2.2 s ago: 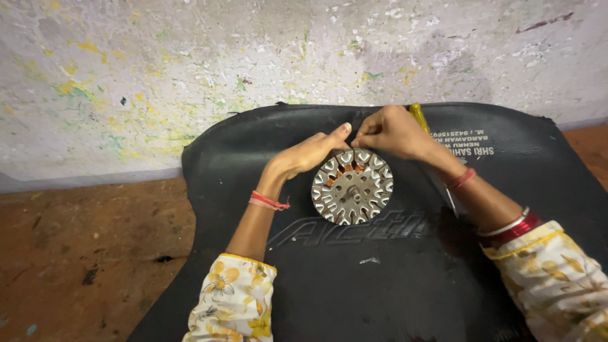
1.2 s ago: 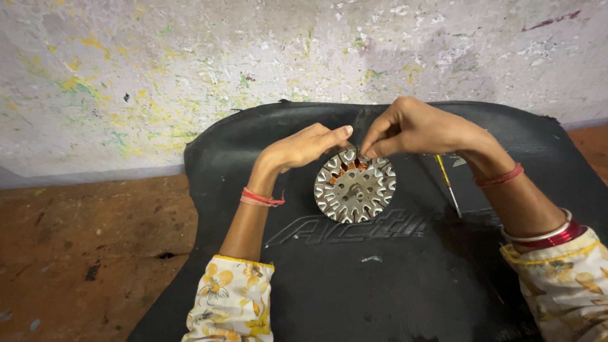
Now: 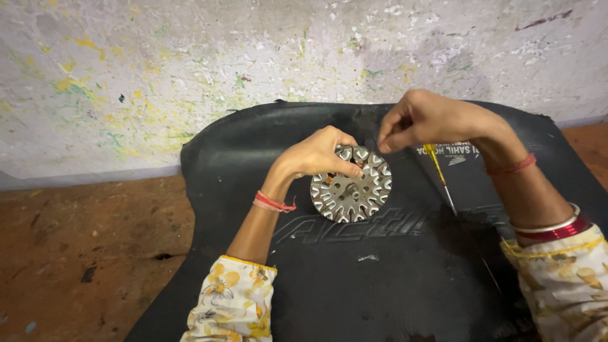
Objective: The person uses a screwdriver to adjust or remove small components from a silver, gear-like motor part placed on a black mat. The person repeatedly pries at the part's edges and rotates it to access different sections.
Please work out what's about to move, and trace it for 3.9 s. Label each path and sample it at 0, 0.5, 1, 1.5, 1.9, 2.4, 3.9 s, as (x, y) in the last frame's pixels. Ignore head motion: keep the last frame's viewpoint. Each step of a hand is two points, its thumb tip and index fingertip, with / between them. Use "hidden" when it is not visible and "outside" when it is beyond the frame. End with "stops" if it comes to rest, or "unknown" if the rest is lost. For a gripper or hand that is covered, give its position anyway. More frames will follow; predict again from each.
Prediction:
left hand: (357, 175)/(356, 163) (361, 174)/(350, 164) (358, 149)/(357, 145) (351, 125)/(341, 157) (358, 131)/(317, 156) (355, 130)/(314, 156) (356, 176)/(345, 166)
right hand: (385, 154)/(378, 149) (378, 146)/(373, 141) (360, 145)/(360, 140) (365, 137)/(368, 135) (372, 141)/(369, 135) (369, 158)/(359, 150) (383, 153)/(375, 148)

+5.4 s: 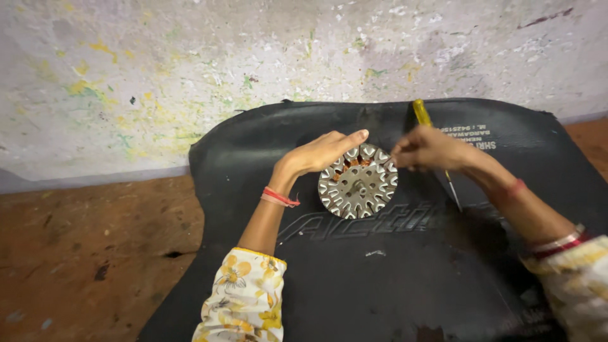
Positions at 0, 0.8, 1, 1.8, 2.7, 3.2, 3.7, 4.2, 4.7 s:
left hand: (362, 134)/(335, 158) (363, 137)/(334, 158) (361, 137)/(336, 157) (356, 125)/(370, 139) (346, 128)/(349, 146) (350, 139)/(342, 152) (351, 132)/(357, 144) (358, 159)/(354, 153) (358, 177)/(358, 166)
right hand: (395, 162)/(393, 165) (469, 177)/(465, 174) (446, 129)/(443, 133) (372, 100)/(376, 93) (373, 157)/(358, 153) (383, 176)/(363, 176) (393, 190)/(374, 192) (396, 190)/(379, 193) (410, 176)/(390, 177)

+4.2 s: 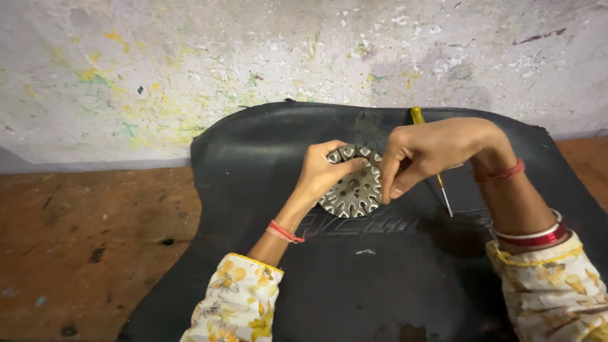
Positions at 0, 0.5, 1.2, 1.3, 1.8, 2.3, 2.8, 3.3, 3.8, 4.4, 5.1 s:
yellow-handled screwdriver: (433, 160) (433, 160) (430, 142) (433, 110) (433, 79) (447, 94) (446, 109) (444, 111) (441, 115) (443, 118) (429, 114)
left hand: (361, 163)/(357, 156) (361, 181)/(361, 171) (375, 198)/(375, 191) (378, 199)/(376, 193) (382, 204)/(377, 199) stops
right hand: (398, 198)/(380, 199) (412, 184)/(392, 184) (421, 142)/(428, 147) (425, 113)/(427, 118) (412, 75)/(420, 75) (434, 85)/(434, 100) (432, 111)/(427, 110) (429, 122)/(425, 120) (421, 127)/(421, 122) (416, 135)/(418, 126) (420, 118)/(416, 118)

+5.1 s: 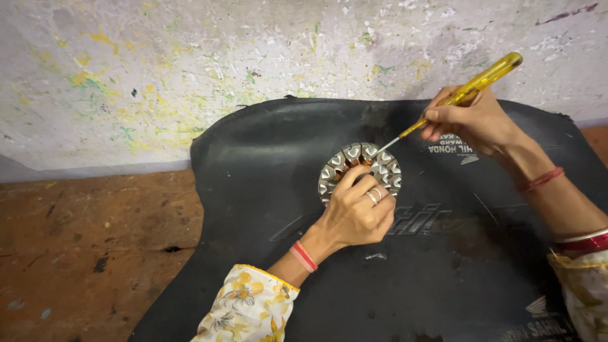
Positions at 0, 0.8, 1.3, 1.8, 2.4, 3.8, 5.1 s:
yellow-handled screwdriver: (442, 108) (438, 108) (443, 107) (441, 105) (462, 109) (425, 201) (434, 165)
left hand: (391, 207)/(386, 203) (391, 208)/(387, 205) (392, 211)/(390, 205) (391, 213)/(390, 206) (393, 210)/(391, 204) (358, 164)/(357, 158) (363, 168)/(362, 156)
right hand: (433, 113)/(428, 112) (431, 109)/(427, 113) (430, 110)/(428, 113) (424, 116)/(423, 114) (432, 124)/(431, 122) (385, 162)/(379, 152) (430, 173)/(428, 166)

